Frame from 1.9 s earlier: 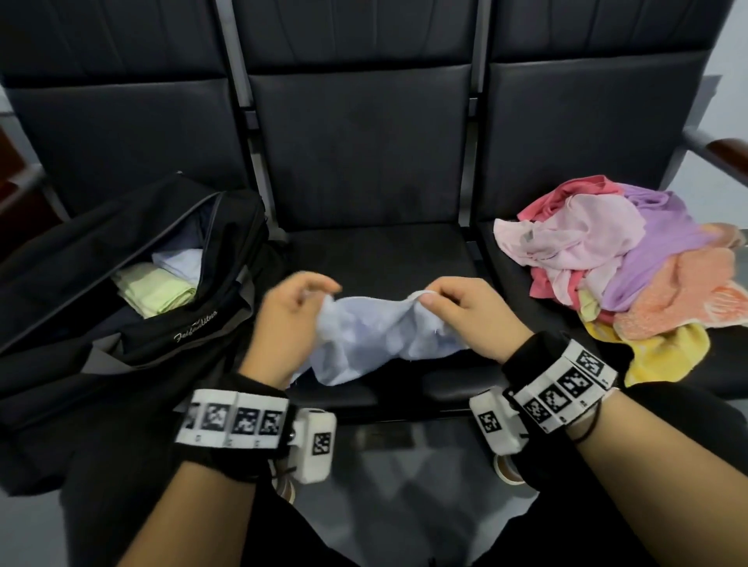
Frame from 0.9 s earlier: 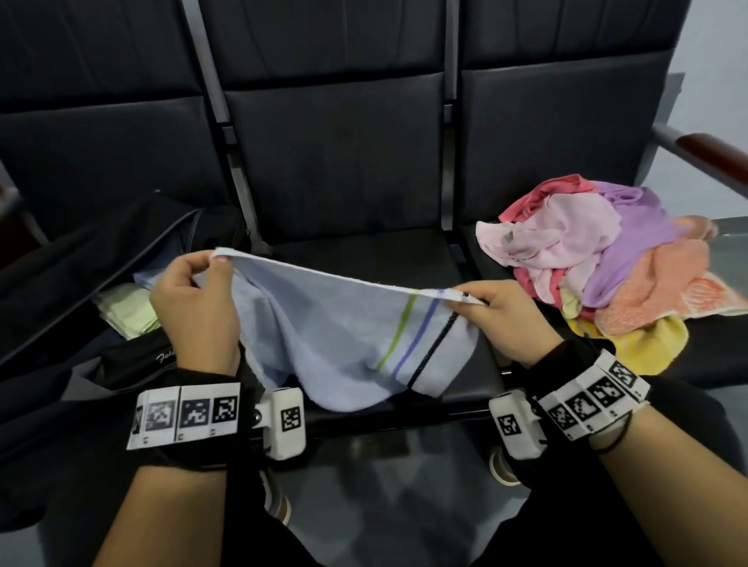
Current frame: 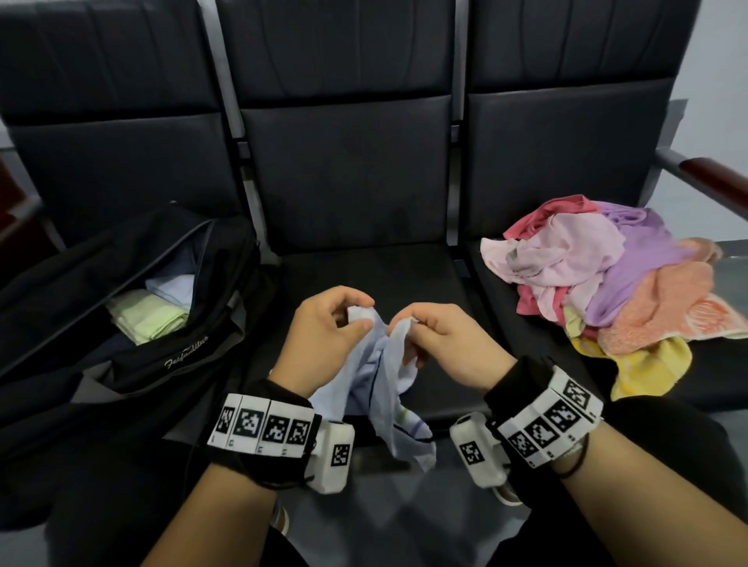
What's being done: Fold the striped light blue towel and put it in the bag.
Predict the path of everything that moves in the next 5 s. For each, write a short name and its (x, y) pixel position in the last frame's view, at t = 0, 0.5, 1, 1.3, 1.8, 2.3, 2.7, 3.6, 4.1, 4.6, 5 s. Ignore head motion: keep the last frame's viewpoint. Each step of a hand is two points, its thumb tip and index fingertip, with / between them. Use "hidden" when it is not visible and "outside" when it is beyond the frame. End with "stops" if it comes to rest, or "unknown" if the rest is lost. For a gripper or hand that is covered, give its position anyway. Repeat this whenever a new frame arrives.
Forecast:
striped light blue towel: (374, 376) (374, 388) (366, 391) (343, 365) (333, 334) (355, 306) (349, 313) (363, 343) (352, 237) (372, 378) (372, 365)
left hand: (365, 320)/(372, 304) (376, 329)/(386, 313) (354, 323)/(366, 318) (282, 287)/(293, 280) (207, 259)/(219, 247) (185, 242)/(201, 231) (181, 243)/(194, 229) (208, 238)/(220, 230) (198, 220)/(207, 208) (263, 372)/(272, 371) (274, 340)/(284, 335)
right hand: (406, 325)/(390, 336) (377, 325)/(393, 336) (377, 364)/(400, 366) (423, 384)/(443, 380) (462, 276)/(458, 277) (472, 232)/(470, 230) (468, 246)/(467, 243) (475, 208)/(471, 200) (493, 205)/(487, 190) (476, 344)/(468, 336) (457, 314)/(454, 303)

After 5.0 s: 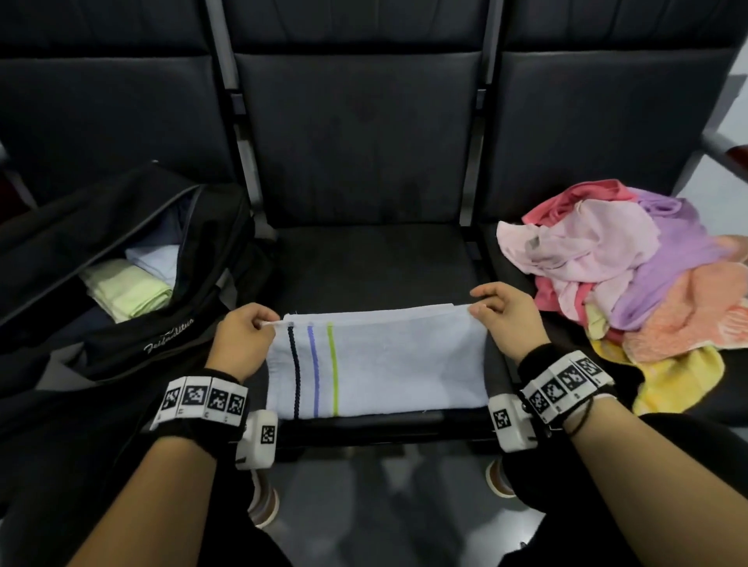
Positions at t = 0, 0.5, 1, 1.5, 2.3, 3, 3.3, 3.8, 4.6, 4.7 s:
striped light blue towel: (376, 362) (375, 355) (388, 368) (369, 377) (344, 378) (336, 377) (338, 367) (344, 370) (367, 376) (367, 376)
left hand: (267, 328)/(279, 324) (280, 323)/(278, 309) (286, 371)/(299, 368) (306, 356)/(315, 352) (305, 374)/(320, 350) (293, 384)/(313, 365) (354, 428)/(349, 394) (320, 392)/(333, 393) (327, 366)/(321, 374) (327, 366)/(322, 375)
right hand: (473, 309)/(472, 297) (455, 310)/(461, 298) (476, 348)/(488, 352) (428, 342)/(420, 337) (378, 379)/(365, 363) (367, 425)/(353, 416) (378, 412)/(362, 404) (389, 408)/(377, 398) (406, 360)/(409, 352) (404, 363)/(411, 343)

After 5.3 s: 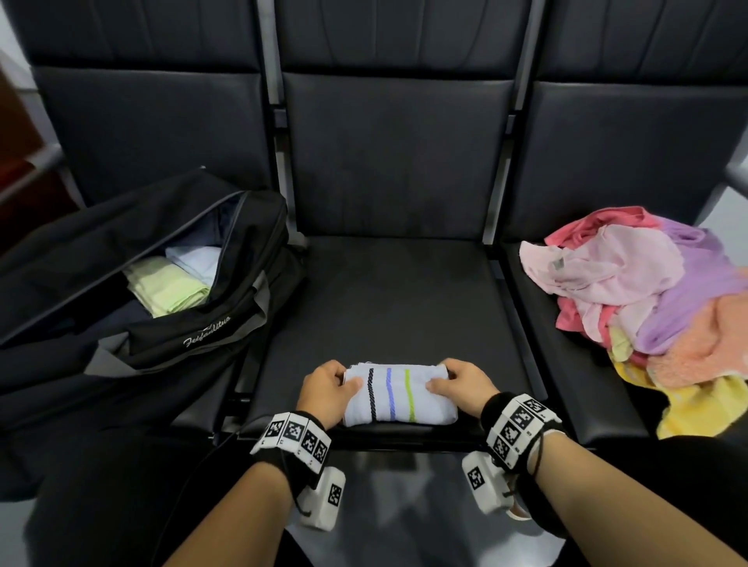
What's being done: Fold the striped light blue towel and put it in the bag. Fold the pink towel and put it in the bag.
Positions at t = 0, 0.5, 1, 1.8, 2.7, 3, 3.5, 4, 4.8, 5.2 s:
striped light blue towel: (397, 393) (406, 368) (347, 338) (150, 319) (141, 327) (118, 311) stops
light pink towel: (621, 264) (621, 264) (621, 264) (621, 264) (621, 264) (621, 264) (621, 264) (621, 264) (526, 316) (422, 352)
left hand: (358, 378)/(348, 386) (399, 389)/(391, 326) (347, 335)/(349, 303) (118, 307)/(134, 310) (115, 311)/(93, 317) (147, 310)/(148, 298) (477, 282)/(490, 273) (548, 290)/(564, 285) (517, 266)/(531, 251) (376, 282)/(393, 292)
right hand: (428, 385)/(436, 385) (417, 362)/(416, 347) (333, 299)/(321, 269) (139, 300)/(145, 281) (143, 332)/(149, 320) (182, 338)/(179, 333) (540, 299)/(527, 283) (601, 289)/(590, 256) (535, 259)/(526, 251) (424, 291)/(423, 300)

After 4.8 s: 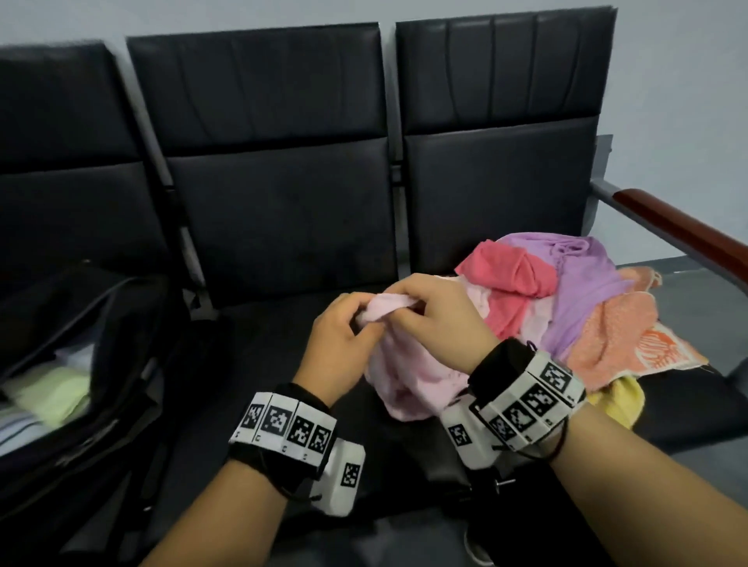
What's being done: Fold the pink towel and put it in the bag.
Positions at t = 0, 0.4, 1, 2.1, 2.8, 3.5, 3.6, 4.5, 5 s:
light pink towel: (415, 360) (316, 418) (286, 421) (307, 396) (316, 404) (306, 388) (306, 413) (284, 455) (278, 457)
left hand: (381, 320)/(390, 303) (236, 365)/(253, 372) (68, 354)/(98, 360) (198, 366)/(229, 341) (258, 355)/(267, 367) (195, 320)/(210, 309) (201, 340)/(227, 327) (258, 370)/(261, 366) (244, 381)/(252, 372)
right hand: (391, 312)/(380, 306) (285, 364)/(285, 375) (363, 379)/(368, 380) (324, 329)/(308, 335) (361, 400)/(363, 406) (385, 321)/(362, 315) (364, 356)/(339, 340) (254, 375)/(279, 382) (248, 389)/(267, 397)

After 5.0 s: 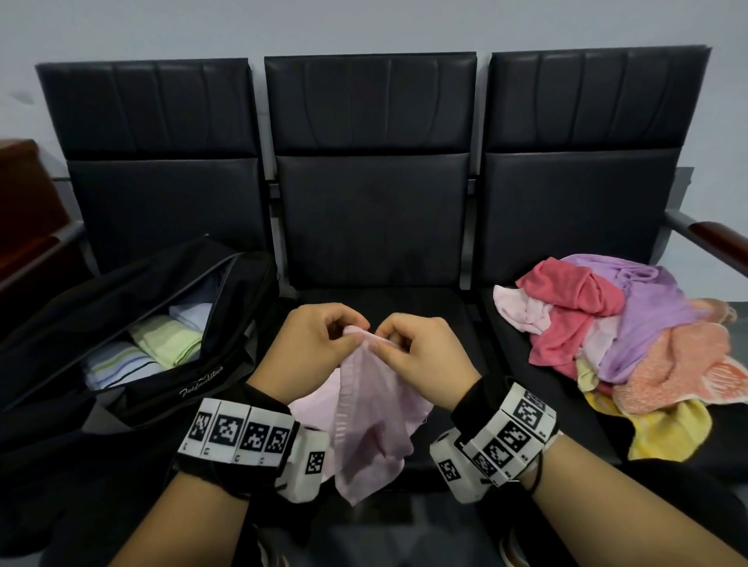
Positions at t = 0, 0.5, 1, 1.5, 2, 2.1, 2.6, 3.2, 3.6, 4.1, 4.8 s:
light pink towel: (365, 412) (336, 380) (333, 357) (345, 330) (363, 340) (366, 340) (361, 277) (373, 406) (374, 397) (373, 400) (408, 414)
left hand: (362, 335)/(370, 328) (282, 284)/(295, 274) (212, 266)/(225, 253) (199, 255)/(212, 241) (213, 248)/(225, 243) (227, 255)/(238, 252) (227, 232)/(236, 226) (268, 408)/(275, 404) (284, 368)/(293, 364) (287, 380)/(289, 368) (320, 415)/(332, 412)
right hand: (366, 340)/(378, 350) (426, 416)/(445, 410) (454, 313)/(466, 314) (469, 283)/(467, 281) (504, 249)/(502, 251) (497, 249)/(490, 240) (502, 236)/(494, 229) (480, 384)/(479, 386) (455, 346)/(454, 345) (445, 365)/(453, 358) (477, 394)/(473, 390)

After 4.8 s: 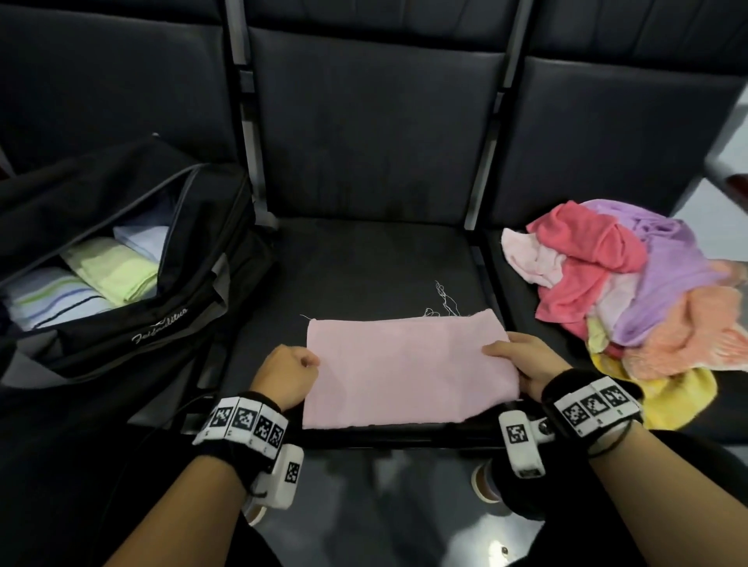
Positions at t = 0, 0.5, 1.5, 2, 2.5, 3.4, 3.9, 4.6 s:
light pink towel: (407, 371) (354, 369) (354, 367) (353, 357) (357, 359) (371, 372) (372, 379) (312, 364)
left hand: (306, 368)/(319, 364) (321, 346)/(329, 357) (309, 379)/(322, 356) (340, 398)/(344, 382) (324, 398)/(338, 388) (325, 360)/(322, 370) (319, 376)/(320, 360) (324, 358)/(323, 334)
right hand: (485, 353)/(480, 349) (346, 347)/(348, 327) (387, 425)/(363, 405) (401, 390)/(380, 379) (408, 393)/(393, 385) (400, 360)/(405, 327) (403, 366)/(412, 362) (318, 329)/(296, 309)

